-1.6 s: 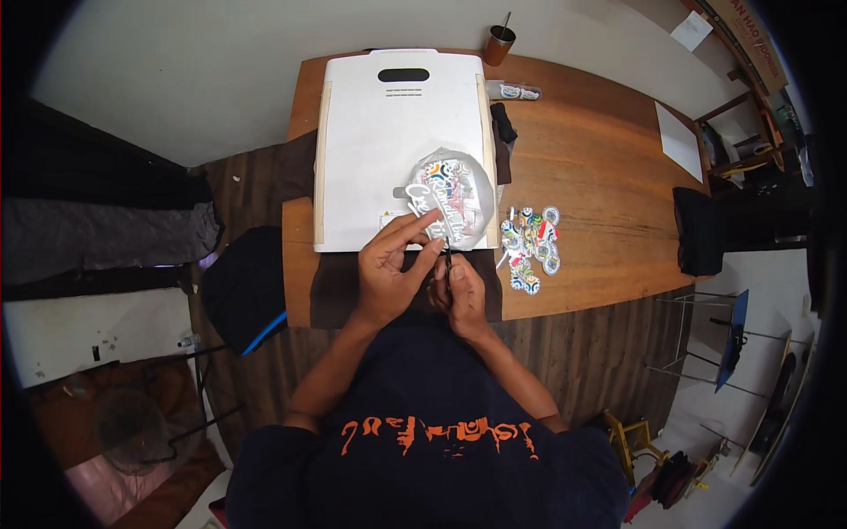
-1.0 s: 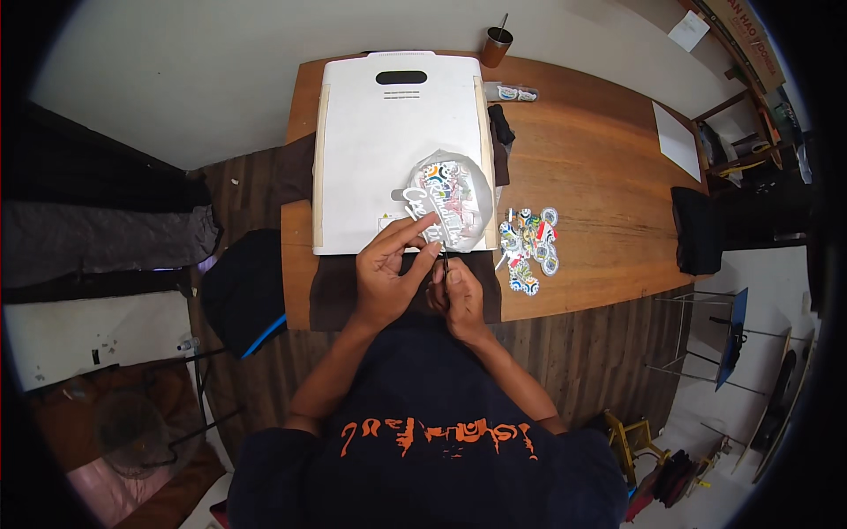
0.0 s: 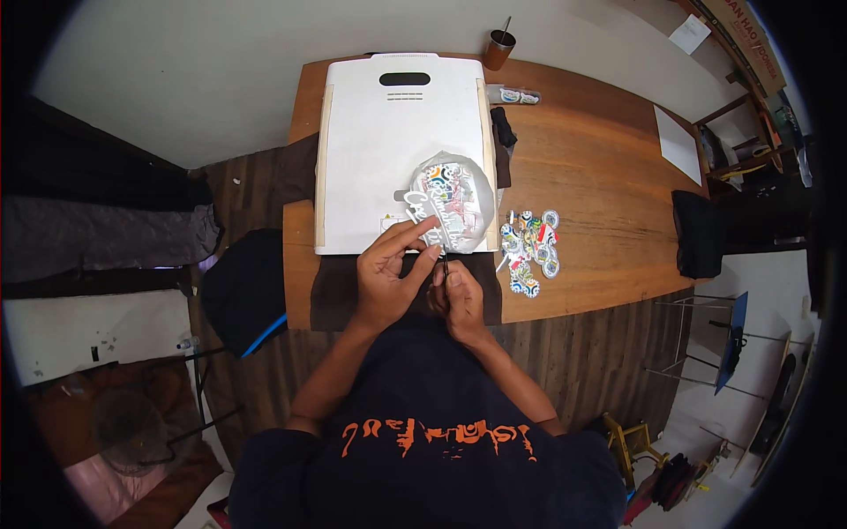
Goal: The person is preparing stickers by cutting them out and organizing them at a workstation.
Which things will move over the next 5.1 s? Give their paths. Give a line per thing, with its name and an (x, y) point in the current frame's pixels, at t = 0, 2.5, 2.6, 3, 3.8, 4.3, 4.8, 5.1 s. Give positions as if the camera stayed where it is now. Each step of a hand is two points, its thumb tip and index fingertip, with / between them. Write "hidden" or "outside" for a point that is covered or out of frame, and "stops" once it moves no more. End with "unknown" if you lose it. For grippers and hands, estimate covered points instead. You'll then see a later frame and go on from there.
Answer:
black thread snips: hidden (441, 268) (441, 268) (442, 268) (443, 268) (461, 262) (462, 264) (459, 269)

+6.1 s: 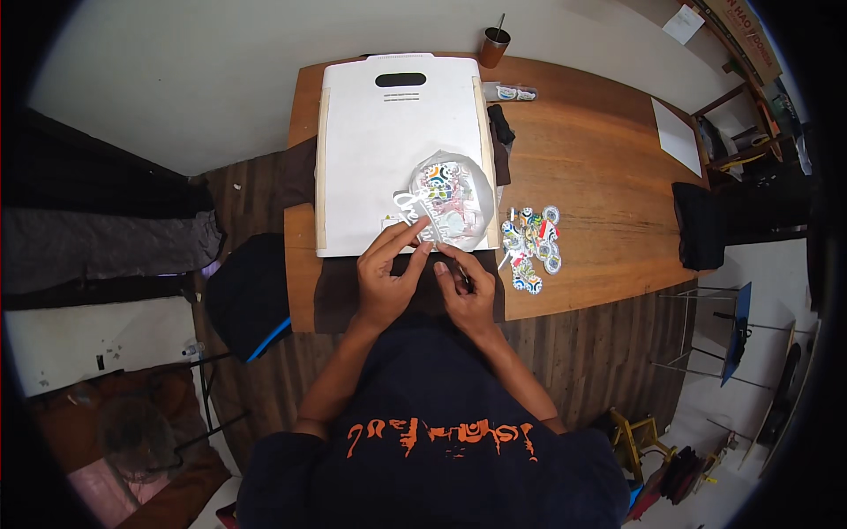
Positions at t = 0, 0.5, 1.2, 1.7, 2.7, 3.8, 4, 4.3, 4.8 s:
white cursive lettering sticker: (418, 220) (408, 214) (407, 231) (430, 242) (415, 240) stops
black thread snips: (462, 274) (449, 256) (468, 250) (472, 249) (454, 257) stops
left hand: (423, 243)/(420, 211) (415, 237)/(401, 203) (412, 243)/(406, 231) (411, 247)/(379, 209) (418, 240)/(415, 215) (416, 242)/(412, 215) (416, 241)/(412, 214) (417, 241)/(413, 215) (415, 242)/(418, 219)
right hand: (433, 267)/(437, 247) (439, 265)/(442, 245) (428, 246)/(432, 236) (443, 246)/(445, 246) (445, 267)/(451, 243) stops

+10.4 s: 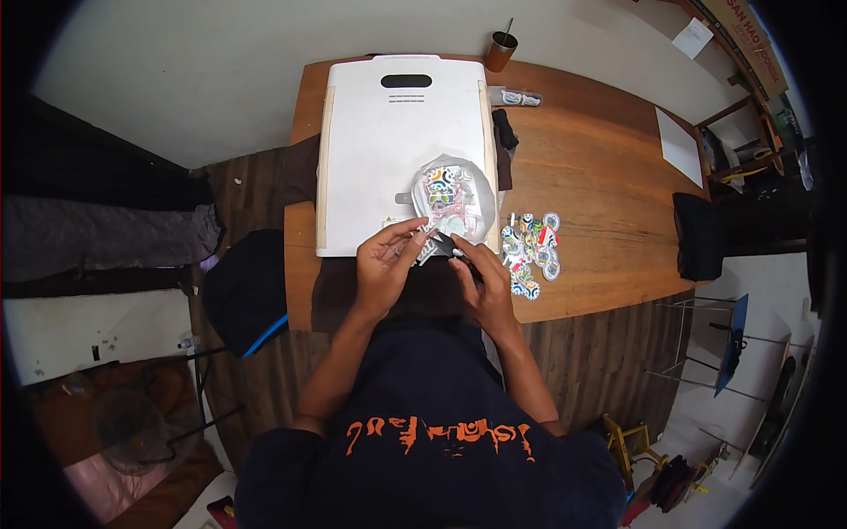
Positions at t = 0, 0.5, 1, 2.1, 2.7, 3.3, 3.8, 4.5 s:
white cursive lettering sticker: (421, 243) (420, 241) (421, 241) (445, 215) (446, 212) (443, 216) (443, 220) (448, 221)
black thread snips: (453, 247) (452, 246) (452, 247) (467, 225) (473, 229) (488, 220) (491, 231) (485, 235)
left hand: (416, 234)/(419, 214) (415, 232)/(418, 213) (417, 232)/(419, 212) (440, 207)/(439, 194) (445, 205)/(444, 191) (441, 207)/(438, 188) (442, 213)/(438, 189) (445, 232)/(439, 210)
right hand: (448, 261)/(452, 237) (454, 259)/(453, 237) (452, 258)/(454, 234) (468, 234)/(469, 218) (473, 236)/(476, 219) (484, 230)/(482, 217) (474, 222)/(473, 213) (461, 225)/(459, 225)

